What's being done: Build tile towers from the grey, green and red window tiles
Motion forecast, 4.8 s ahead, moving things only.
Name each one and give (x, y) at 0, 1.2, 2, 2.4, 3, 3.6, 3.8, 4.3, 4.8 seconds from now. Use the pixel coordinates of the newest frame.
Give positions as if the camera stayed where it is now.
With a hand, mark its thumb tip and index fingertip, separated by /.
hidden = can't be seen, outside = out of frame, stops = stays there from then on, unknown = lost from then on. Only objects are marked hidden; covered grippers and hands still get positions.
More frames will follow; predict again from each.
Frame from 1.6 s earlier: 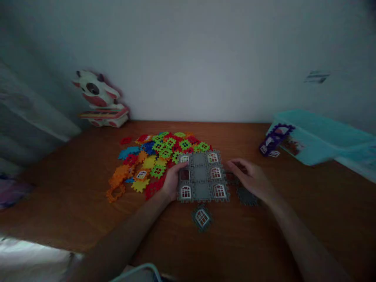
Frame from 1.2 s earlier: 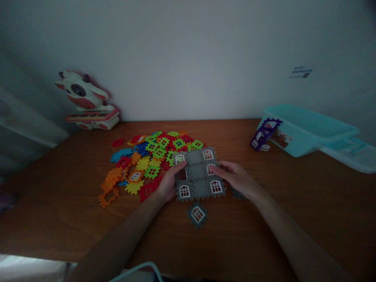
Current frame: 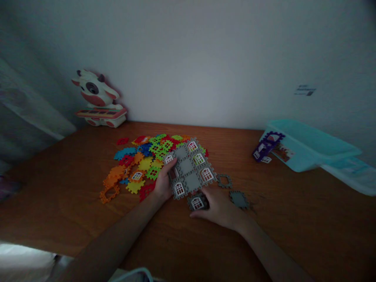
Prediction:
grey multi-tile window panel: (188, 168) (207, 215) (205, 208) (204, 204) (202, 208) (203, 208) (203, 211) (201, 204) (203, 200)
grey tile with white window: (197, 203) (218, 171) (215, 172) (219, 169) (211, 174) (210, 174) (208, 177) (203, 171) (204, 168)
left hand: (178, 159)/(184, 158) (207, 188)/(204, 192) (204, 182)/(200, 182) (202, 177)/(195, 178) (204, 181)/(200, 183) (204, 182)/(201, 182) (205, 182)/(200, 182) (200, 175)/(197, 178) (197, 172)/(198, 175)
right hand: (190, 217)/(192, 197) (215, 172)/(216, 169) (213, 174)/(211, 171) (216, 171)/(213, 169) (209, 176)/(206, 175) (206, 181)/(206, 187) (204, 184)/(205, 189) (225, 179)/(227, 176) (225, 185)/(225, 175)

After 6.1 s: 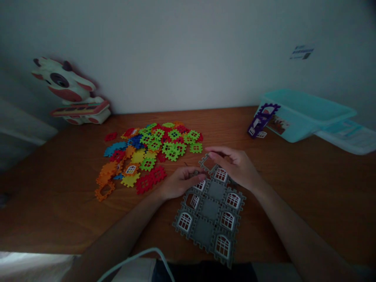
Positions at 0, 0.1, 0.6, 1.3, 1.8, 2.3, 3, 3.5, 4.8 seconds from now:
grey multi-tile window panel: (210, 210) (211, 214) (209, 199) (210, 201) (204, 184) (201, 189) (201, 187) (200, 186) (196, 179)
grey tile with white window: (221, 175) (222, 178) (213, 163) (214, 165) (202, 153) (201, 156) (199, 154) (198, 154) (192, 149)
grey tile with empty window opening: (208, 163) (207, 169) (197, 161) (198, 163) (187, 152) (186, 155) (183, 153) (182, 153) (178, 149)
plain solid grey tile: (236, 179) (236, 179) (236, 179) (236, 179) (236, 179) (235, 168) (216, 149) (214, 146) hidden
left hand: (207, 178)/(210, 178) (209, 182)/(212, 182) (202, 168)/(203, 172) (203, 172)/(202, 179) (191, 156)/(193, 163) (196, 160)/(197, 165) (194, 158)/(193, 162) (192, 157)/(192, 161) (187, 154)/(187, 157)
right hand: (210, 154)/(204, 149) (206, 159)/(200, 155) (205, 161)/(206, 166) (202, 173)/(205, 170) (227, 151)/(232, 161) (228, 173)/(230, 169) (211, 151)/(210, 151) (217, 146)/(217, 144) (212, 164)/(216, 161)

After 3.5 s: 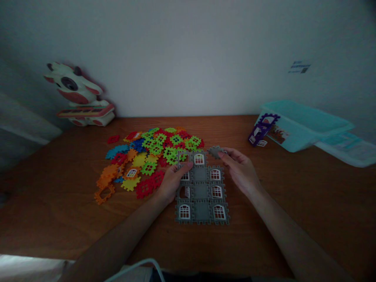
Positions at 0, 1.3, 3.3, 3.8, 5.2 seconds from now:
grey multi-tile window panel: (201, 192) (197, 184) (202, 197) (204, 203) (203, 195)
grey tile with white window: (199, 159) (194, 154) (202, 164) (206, 168) (203, 162)
grey tile with empty window opening: (184, 157) (180, 154) (187, 161) (190, 165) (187, 159)
plain solid grey tile: (216, 152) hidden hidden outside (221, 160)
left hand: (193, 163)/(194, 166) (189, 159)/(188, 162) (198, 168)/(193, 169) (202, 172)/(195, 171) (197, 166)/(193, 167)
right hand: (218, 152)/(218, 150) (213, 171)/(217, 168) outside/(223, 279) outside (215, 158)/(214, 157)

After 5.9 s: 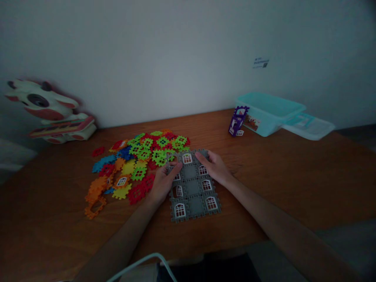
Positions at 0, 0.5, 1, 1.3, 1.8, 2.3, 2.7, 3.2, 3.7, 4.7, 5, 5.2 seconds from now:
grey multi-tile window panel: (193, 188) (191, 189) (191, 187) (190, 187) (188, 187) (188, 186) (188, 185) (189, 181) (179, 159) (201, 174) stops
grey tile with white window: (187, 158) (187, 160) (186, 158) (186, 158) (184, 158) (184, 157) (184, 156) (183, 154) (158, 146) (181, 190) hidden hidden
grey tile with empty window opening: (173, 159) (172, 160) (172, 159) (171, 158) (170, 157) (170, 157) (169, 156) (169, 156) (150, 156) (189, 203) stops
plain solid grey tile: (201, 156) (201, 157) (200, 155) (201, 156) (198, 155) (198, 153) (198, 152) (196, 149) (165, 138) hidden hidden hidden
left hand: (182, 164)/(180, 166) (182, 164)/(180, 167) (180, 163)/(179, 165) (181, 163)/(180, 165) (179, 163)/(178, 164) (178, 162)/(178, 164) (178, 161)/(178, 163) (177, 160)/(180, 162) (159, 155)/(165, 153) (192, 189)/(196, 175) (191, 185)/(195, 171) (191, 185)/(196, 171)
right hand: (195, 154)/(195, 159) (195, 155)/(195, 161) (198, 151)/(194, 155) (193, 159)/(192, 160) (194, 159)/(192, 163) (193, 158)/(195, 167) (193, 158)/(195, 166) (194, 155)/(194, 162) (193, 158)/(193, 159) (208, 152)/(213, 160) (211, 149)/(211, 158) (209, 157)/(205, 157)

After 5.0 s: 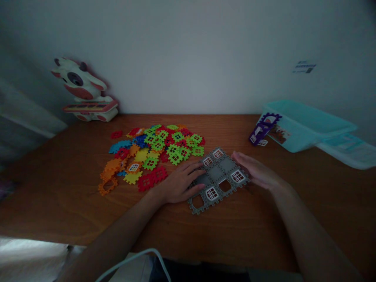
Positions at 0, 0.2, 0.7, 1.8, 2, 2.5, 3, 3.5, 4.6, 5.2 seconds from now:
grey multi-tile window panel: (216, 175) (216, 177) (214, 181) (209, 183) (210, 184) (210, 185) (211, 185) (211, 187) (213, 191) (213, 191)
grey tile with empty window opening: (198, 202) (197, 203) (195, 203) (191, 200) (191, 201) (191, 202) (191, 201) (191, 202) (190, 205) (190, 206)
left hand: (203, 187)/(210, 173) (203, 187)/(210, 173) (202, 189)/(212, 173) (200, 173)/(201, 164) (202, 176)/(200, 164) (202, 176)/(202, 163) (203, 177)/(204, 163) (203, 177)/(203, 173) (203, 177)/(207, 174) (204, 179)/(207, 174)
right hand: (231, 154)/(229, 163) (227, 162)/(221, 161) (220, 160)/(217, 151) (211, 173)/(207, 161) (213, 171)/(210, 162) (211, 173)/(210, 163) (212, 172)/(213, 162) (215, 174)/(217, 173) (232, 181)/(223, 175) (228, 183)/(226, 180)

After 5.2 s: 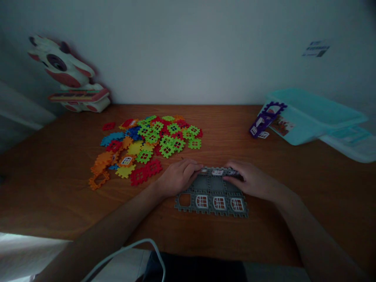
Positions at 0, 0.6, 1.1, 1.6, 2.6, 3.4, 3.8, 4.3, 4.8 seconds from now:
grey multi-tile window panel: (209, 186) (209, 186) (209, 176) (210, 173) (210, 168) stops
grey tile with empty window opening: (184, 201) (184, 201) (183, 185) hidden hidden hidden hidden hidden hidden
left hand: (200, 173)/(204, 168) (200, 174)/(202, 170) (193, 168)/(196, 159) (198, 196)/(202, 179) (201, 183)/(201, 175) (202, 176)/(201, 173) (201, 175)/(199, 173) (200, 177)/(198, 174) (199, 178)/(196, 174)
right hand: (225, 176)/(224, 174) (223, 175)/(226, 175) (222, 167)/(221, 163) (220, 182)/(220, 173) (217, 181)/(210, 178) (220, 189)/(209, 169) (223, 182)/(211, 181) (217, 177)/(217, 175) (217, 179)/(218, 176)

